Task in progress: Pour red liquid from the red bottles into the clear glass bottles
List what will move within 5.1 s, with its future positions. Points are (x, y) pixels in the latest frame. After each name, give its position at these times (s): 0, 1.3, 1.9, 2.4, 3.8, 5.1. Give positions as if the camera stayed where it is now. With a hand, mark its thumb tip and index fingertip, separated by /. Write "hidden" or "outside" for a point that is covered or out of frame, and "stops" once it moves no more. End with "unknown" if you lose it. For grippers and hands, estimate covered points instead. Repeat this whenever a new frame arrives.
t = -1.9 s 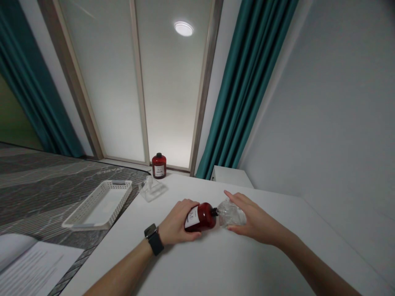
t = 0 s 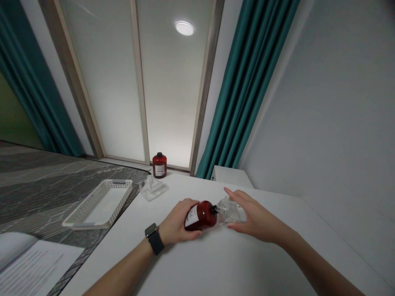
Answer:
clear square glass bottle: (231, 211) (238, 218) (233, 234) (230, 244) (237, 222) (237, 218)
left hand: (201, 233)/(202, 205) (196, 232)/(201, 201) (199, 226)/(201, 198) (202, 224)/(199, 197) (200, 238)/(208, 205) (200, 239)/(207, 206)
right hand: (229, 224)/(222, 189) (237, 225)/(236, 195) (245, 241)/(231, 207) (235, 253)/(228, 214) (234, 233)/(235, 207) (235, 229)/(230, 203)

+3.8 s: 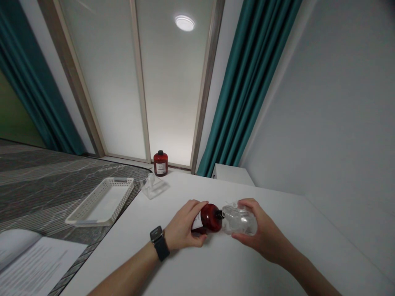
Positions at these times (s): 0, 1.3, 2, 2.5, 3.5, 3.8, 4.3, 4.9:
right hand: (236, 232)/(237, 206) (237, 227)/(233, 201) (237, 226)/(231, 200) stops

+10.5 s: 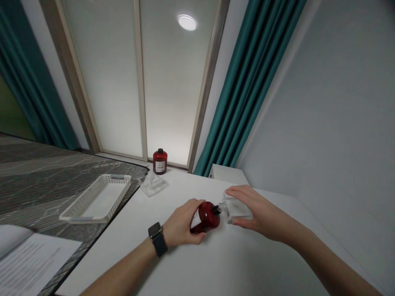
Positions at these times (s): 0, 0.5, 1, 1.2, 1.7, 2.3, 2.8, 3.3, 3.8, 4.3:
clear square glass bottle: (236, 209) (236, 208) (236, 208) (236, 208) (235, 208) (235, 208) (235, 208) (235, 208) (231, 204) (222, 191)
left hand: (200, 234)/(208, 204) (200, 234)/(207, 203) (200, 235)/(207, 204) (200, 234)/(207, 204) (200, 235)/(207, 204) (200, 235)/(206, 204) (200, 235)/(207, 205) (199, 234)/(206, 204) (203, 236)/(206, 206) (195, 200)/(197, 193)
right hand: (234, 220)/(224, 195) (233, 219)/(222, 194) (232, 219)/(221, 194) (233, 220)/(221, 194) (233, 220)/(221, 194) (232, 219)/(219, 194) (232, 220)/(219, 194) (230, 220)/(223, 193) (228, 210)/(225, 187) (220, 192)/(227, 181)

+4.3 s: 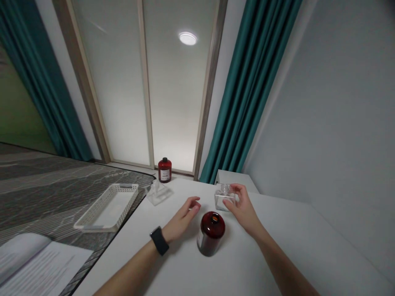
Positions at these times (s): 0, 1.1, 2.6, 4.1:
clear square glass bottle: (226, 198) (213, 193) (217, 198) (217, 199)
left hand: (199, 209)/(201, 201) (209, 191)/(207, 182) (209, 209)/(212, 182) (209, 210)/(211, 183)
right hand: (224, 199)/(230, 188) (223, 191)/(221, 184) (224, 211)/(229, 183) (226, 212)/(225, 185)

